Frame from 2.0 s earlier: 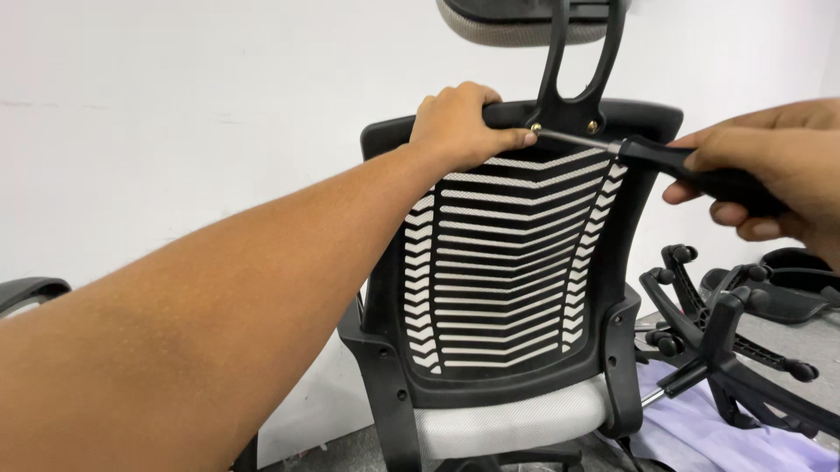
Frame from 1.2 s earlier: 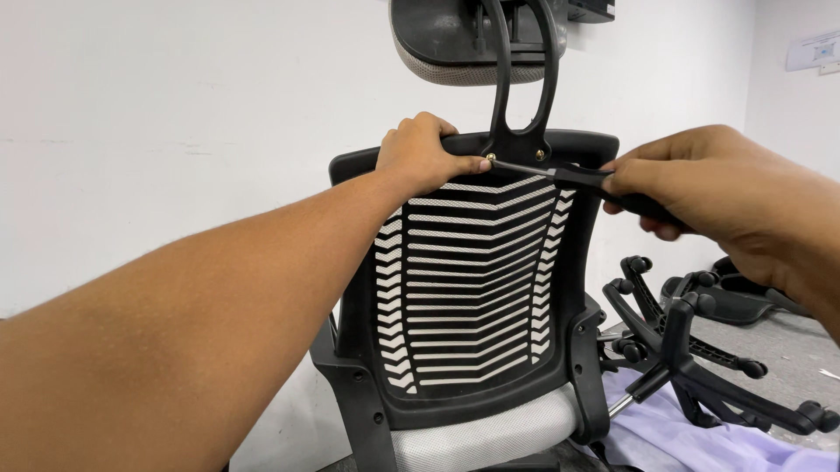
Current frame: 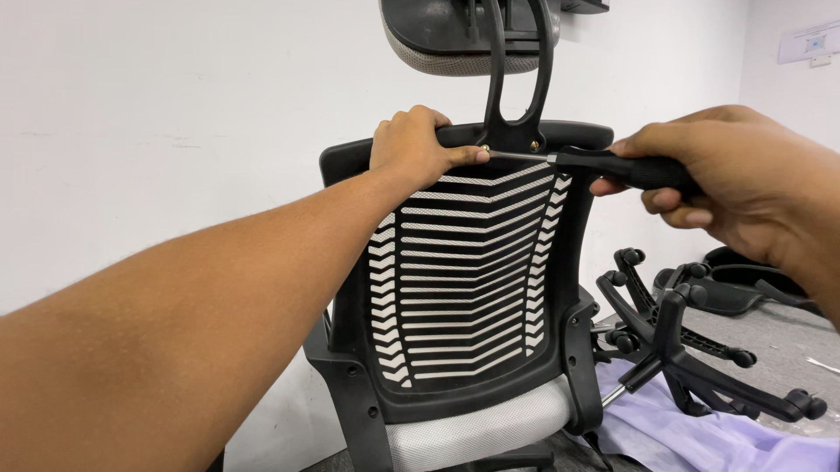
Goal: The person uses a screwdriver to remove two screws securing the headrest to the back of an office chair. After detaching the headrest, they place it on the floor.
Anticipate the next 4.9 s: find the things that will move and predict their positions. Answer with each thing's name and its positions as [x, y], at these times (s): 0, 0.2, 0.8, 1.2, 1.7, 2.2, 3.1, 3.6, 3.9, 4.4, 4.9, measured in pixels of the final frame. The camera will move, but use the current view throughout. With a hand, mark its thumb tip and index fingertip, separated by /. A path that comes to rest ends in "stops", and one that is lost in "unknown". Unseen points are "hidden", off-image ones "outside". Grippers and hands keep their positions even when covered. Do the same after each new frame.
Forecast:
black-handled screwdriver: [593, 163] [583, 167] [578, 170] [576, 183] [587, 171] [583, 177] [574, 174] [584, 170] [590, 172] [581, 204] [551, 148]
right hand: [629, 146]/[615, 167] [607, 189]/[602, 172] [598, 193]/[603, 171] [599, 190]/[613, 211] [616, 212]/[613, 174] [607, 213]/[600, 174] [600, 191]/[597, 183] [614, 190]/[621, 183] [617, 218]/[623, 182] [594, 255]/[603, 223] [506, 158]/[515, 173]

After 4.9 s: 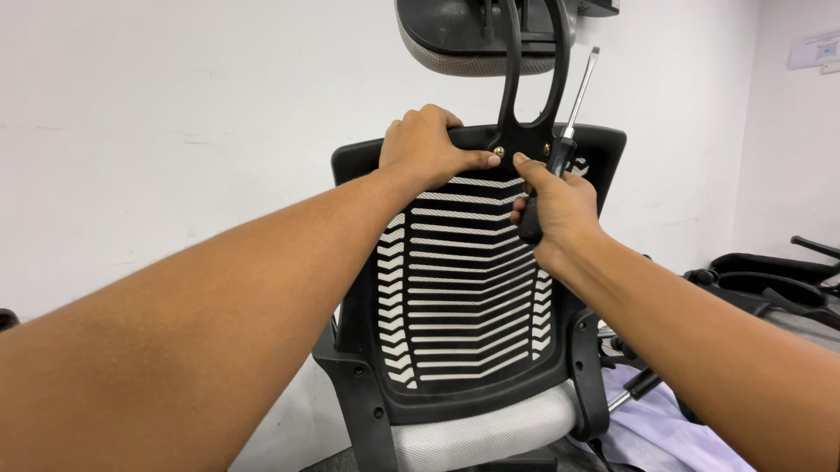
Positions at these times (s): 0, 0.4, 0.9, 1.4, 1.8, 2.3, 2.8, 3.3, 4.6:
black-handled screwdriver: [562, 151] [547, 148] [540, 135] [542, 140] [545, 135] [510, 127] [535, 127] [526, 132] [540, 121]
left hand: [498, 165]/[460, 146] [481, 167]/[455, 137] [490, 157]/[459, 145] stops
right hand: [517, 159]/[525, 175] [491, 153]/[500, 169] [490, 159]/[499, 159] [487, 160]/[496, 168] [493, 150]/[502, 163] [494, 155]/[500, 158] [493, 156]/[502, 167] [489, 158]/[503, 158] [496, 152]/[512, 165]

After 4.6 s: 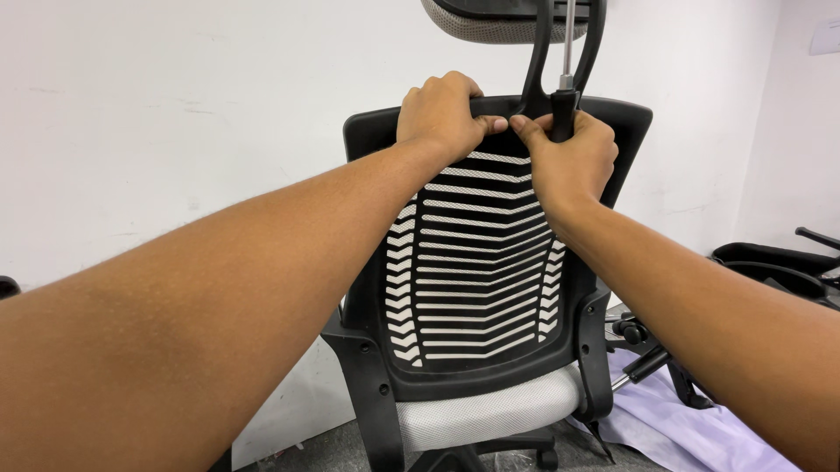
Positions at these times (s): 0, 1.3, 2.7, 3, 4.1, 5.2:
black-handled screwdriver: [566, 94] [540, 93] [550, 82] [543, 96] [533, 93] [545, 90]
right hand: [516, 126]/[533, 141] [516, 126]/[535, 127] [516, 126]/[527, 131] [513, 131]/[525, 123] [515, 130]/[530, 135] [514, 124]/[527, 155]

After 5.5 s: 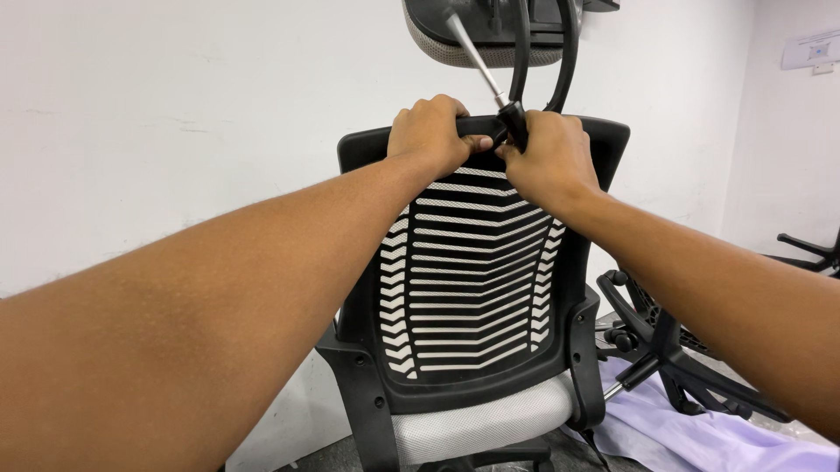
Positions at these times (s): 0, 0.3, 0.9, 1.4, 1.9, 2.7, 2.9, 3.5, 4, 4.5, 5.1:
black-handled screwdriver: [507, 111] [530, 106] [506, 114] [536, 96] [516, 110] [547, 107] [551, 116] [560, 110] [585, 134] [578, 143] [575, 147]
chair headrest with black bracket: [507, 37] [507, 37] [507, 37] [507, 37] [507, 37] [507, 37] [507, 37] [507, 37] [507, 37] [460, 62] [443, 72]
brass screw: [501, 137] [502, 138] [502, 139] [504, 135] [507, 144] hidden hidden [512, 137] [523, 141] [523, 146] [517, 147]
left hand: [493, 146]/[465, 127] [490, 146]/[465, 127] [493, 143]/[465, 128] [493, 145]/[463, 126] [495, 146]/[466, 127] [519, 125]/[467, 134] [521, 124]/[462, 139] [527, 119]/[464, 149] [523, 125]/[462, 144] [517, 149]/[459, 128] [489, 142]/[476, 126]
right hand: [502, 148]/[518, 156] [497, 146]/[516, 150] [491, 149]/[504, 138] [504, 132]/[509, 148] [496, 147]/[512, 144] [493, 147]/[509, 145] [499, 146]/[509, 153] [514, 147]/[522, 142] [537, 142]/[542, 143] [530, 150]/[530, 155] [527, 152]/[530, 157]

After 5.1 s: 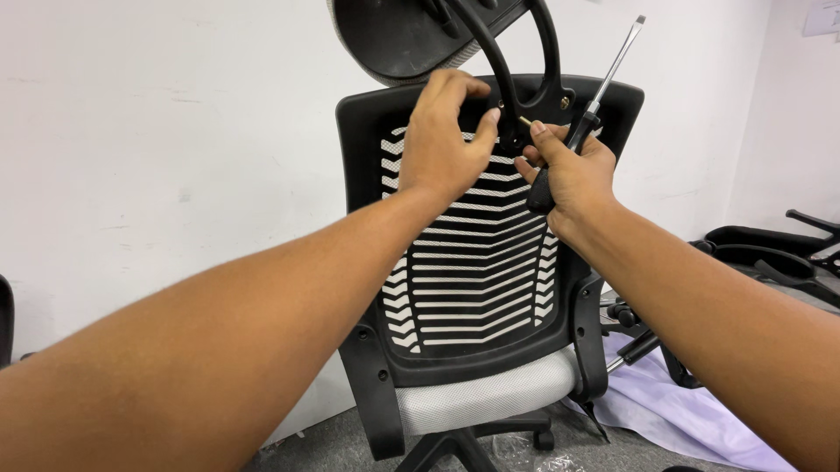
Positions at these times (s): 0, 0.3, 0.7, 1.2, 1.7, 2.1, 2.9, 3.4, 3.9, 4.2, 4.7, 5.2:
black-handled screwdriver: [587, 121] [591, 123] [570, 140] [551, 155] [537, 174] [543, 194] [571, 143] [555, 139] [575, 198] [602, 203] [614, 201] [615, 203]
chair headrest with black bracket: [453, 35] [453, 35] [453, 35] [453, 35] [453, 35] [453, 35] [445, 35] [465, 31] [529, 36] stops
brass screw: [525, 121] [530, 118] [519, 141] [482, 170] hidden hidden hidden hidden hidden hidden hidden hidden
left hand: [496, 113]/[482, 96] [514, 137]/[498, 130] [512, 134]/[524, 142] [472, 146]/[480, 164] [443, 181]/[458, 175] [420, 190]/[438, 194] [534, 113]/[479, 87] [533, 79]/[468, 100] [538, 70]/[466, 107] [536, 69]/[471, 109] stops
right hand: [536, 126]/[538, 132] [539, 125]/[539, 133] [520, 144]/[518, 152] [513, 153]/[503, 167] [509, 164]/[495, 181] [509, 184]/[505, 187] [524, 126]/[520, 145] [513, 124]/[502, 133] [567, 184]/[562, 192] [591, 195]/[589, 200] [618, 193]/[602, 205] [618, 196]/[604, 206]

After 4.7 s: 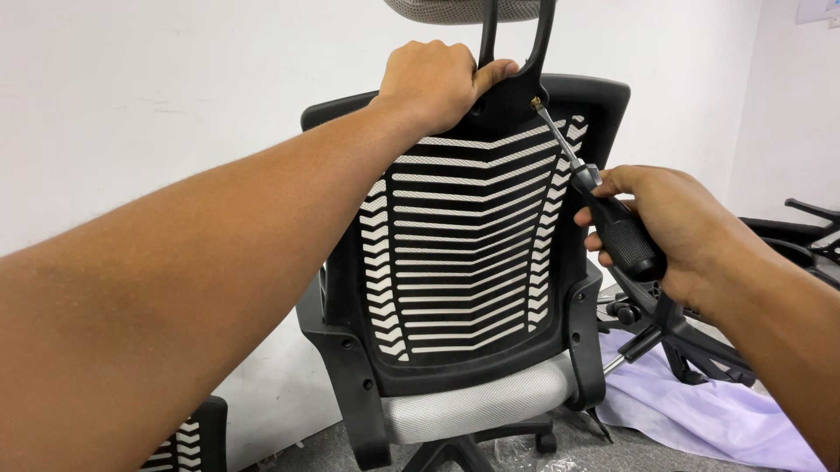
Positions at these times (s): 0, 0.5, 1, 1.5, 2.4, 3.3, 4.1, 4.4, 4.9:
black-handled screwdriver: [597, 194] [598, 196] [627, 165] [628, 177] [631, 181] [635, 176] [643, 161] [635, 152] [683, 145]
chair headrest with black bracket: [507, 29] [507, 31] outside outside outside outside outside outside outside
left hand: [519, 65]/[452, 107] [519, 69]/[454, 109] [523, 76]/[456, 114] [528, 74]/[459, 117] [530, 80]/[462, 124] [529, 84]/[460, 126] [527, 93]/[460, 125] [534, 83]/[467, 121] [536, 84]/[468, 123]
right hand: [600, 186]/[586, 198] [600, 189]/[587, 199] [626, 182]/[626, 160] [634, 183]/[624, 176] [648, 182]/[629, 184] [658, 177]/[648, 177] [660, 173]/[641, 160] [656, 186]/[653, 160] [701, 130]/[692, 152]

